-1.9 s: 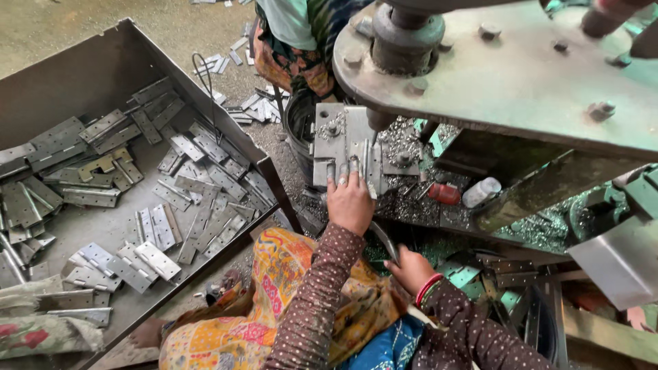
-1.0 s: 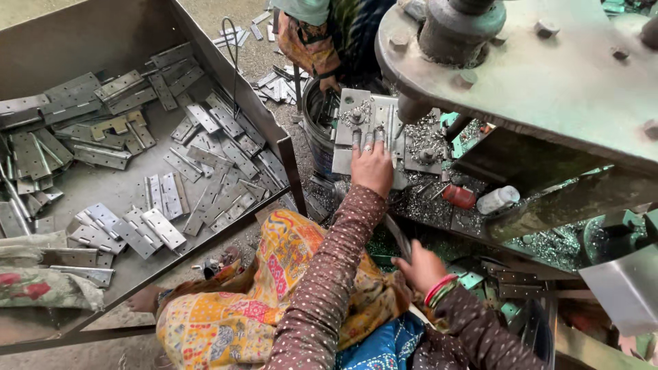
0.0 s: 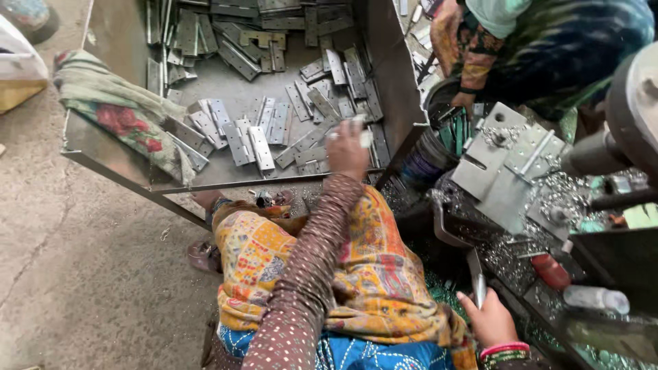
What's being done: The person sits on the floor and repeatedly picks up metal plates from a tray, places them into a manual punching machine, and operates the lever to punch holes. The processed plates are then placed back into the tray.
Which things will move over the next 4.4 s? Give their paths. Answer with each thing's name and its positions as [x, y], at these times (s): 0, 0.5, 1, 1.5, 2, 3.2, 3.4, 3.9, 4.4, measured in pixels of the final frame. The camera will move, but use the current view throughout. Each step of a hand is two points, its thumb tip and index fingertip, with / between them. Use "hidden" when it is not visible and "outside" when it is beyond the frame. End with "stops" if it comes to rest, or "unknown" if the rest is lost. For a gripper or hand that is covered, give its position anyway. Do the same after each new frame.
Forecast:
metal machine lever handle: [477, 280] [481, 288] [482, 292] [480, 286] [477, 277] [466, 279] [456, 277] [451, 282] [476, 280]
steel hinge: [338, 160] [339, 156] [341, 152] [345, 148] [514, 200] [524, 175] [532, 162] [543, 153] [522, 214]
left hand: [365, 147]/[360, 126] [320, 158]/[325, 147] [332, 158]/[337, 147] [342, 155]/[349, 144] [508, 231]/[506, 203] [503, 199]/[502, 192] [511, 193]/[510, 185] [524, 173]/[520, 171] [496, 233]/[504, 220]
right hand: [460, 298]/[477, 305] [462, 300]/[476, 305] [463, 301]/[475, 304] [463, 299]/[478, 308] [462, 291]/[479, 295] [452, 296]/[470, 300] [443, 291]/[461, 295] [441, 294]/[457, 294] [453, 295]/[477, 302]

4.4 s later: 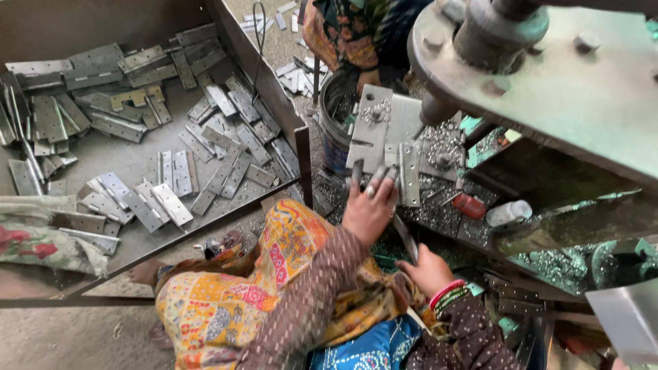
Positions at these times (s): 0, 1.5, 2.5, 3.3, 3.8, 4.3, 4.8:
metal machine lever handle: [407, 241] [389, 254] [400, 230] [404, 249] [404, 243] [424, 247] [419, 242]
steel hinge: [402, 173] [390, 163] [397, 143] [409, 125] [406, 112] [408, 117] [408, 117]
left hand: [390, 198]/[392, 184] [393, 188]/[392, 160] [393, 164]/[395, 155] [403, 149]/[403, 145] [377, 156]/[377, 151] [173, 219]/[166, 216] [164, 212]/[157, 214]
right hand: [394, 263]/[417, 258] [386, 269]/[399, 260] [397, 261]/[411, 258] [398, 267]/[412, 262] [396, 269]/[409, 264] [410, 268]/[423, 266] [409, 265]/[424, 263]

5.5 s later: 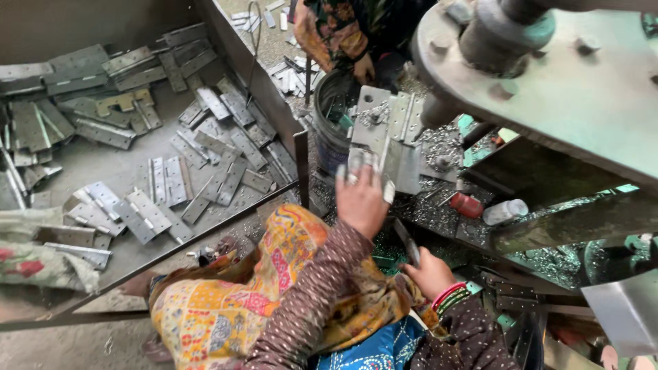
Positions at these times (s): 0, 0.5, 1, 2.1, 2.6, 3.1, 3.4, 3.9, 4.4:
shiny steel hinge: [380, 164] [402, 159] [402, 143] [407, 115] [414, 182] [386, 150] [400, 158] [402, 142] [400, 128]
left hand: [381, 186]/[373, 163] [398, 177]/[393, 159] [397, 167]/[393, 162] [400, 145]/[400, 144] [408, 195]/[407, 189] [396, 171]/[381, 154] [404, 185]/[397, 167] [398, 170]/[395, 162] [398, 161]/[394, 156]

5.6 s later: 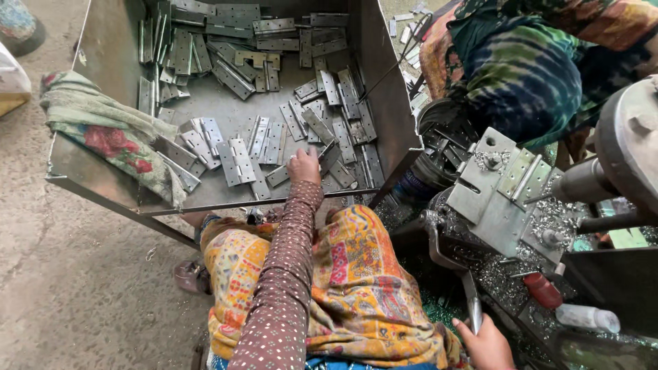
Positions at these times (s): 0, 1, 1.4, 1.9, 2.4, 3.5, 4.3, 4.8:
metal machine lever handle: [472, 300] [472, 297] [454, 303] [457, 307] [466, 290] [477, 298] [469, 291] [472, 297]
steel hinge: [325, 157] [529, 227] [529, 220] [525, 208] [536, 171] [471, 222] [481, 208] [517, 215]
left hand: [310, 164]/[310, 153] [499, 248]/[500, 230] [494, 237]/[497, 226] [503, 224]/[503, 213] [508, 202]/[507, 200] [528, 230]/[532, 216] [481, 206]/[482, 194] [510, 240]/[501, 223]
right hand: [454, 322]/[471, 327] [456, 314]/[476, 318] [443, 321]/[457, 320] [445, 322]/[463, 326] [446, 315]/[464, 319] [456, 311]/[472, 316] stops

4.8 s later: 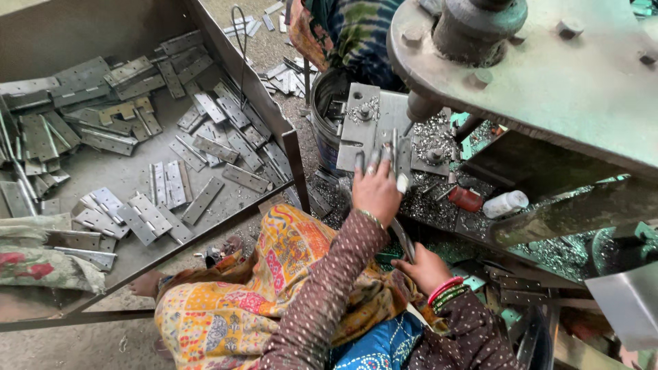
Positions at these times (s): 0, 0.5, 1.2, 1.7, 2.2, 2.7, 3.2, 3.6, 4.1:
metal machine lever handle: [404, 242] [397, 244] [396, 247] [396, 252] [395, 252] [402, 246] [413, 239] [412, 233] [408, 238]
steel hinge: [395, 157] [391, 157] [397, 150] [396, 140] [396, 129] [404, 111] [398, 115] stops
long steel hinge: [203, 200] [203, 200] [203, 200] [203, 200] [203, 200] [203, 200] [200, 206] [205, 199] [345, 180]
left hand: [398, 181]/[386, 170] [395, 187]/[387, 170] [392, 189]/[387, 179] [388, 168]/[387, 164] [391, 159]/[391, 153] [385, 157]/[387, 151] [197, 210]/[192, 198] [198, 211]/[191, 201] [347, 191]/[337, 167]

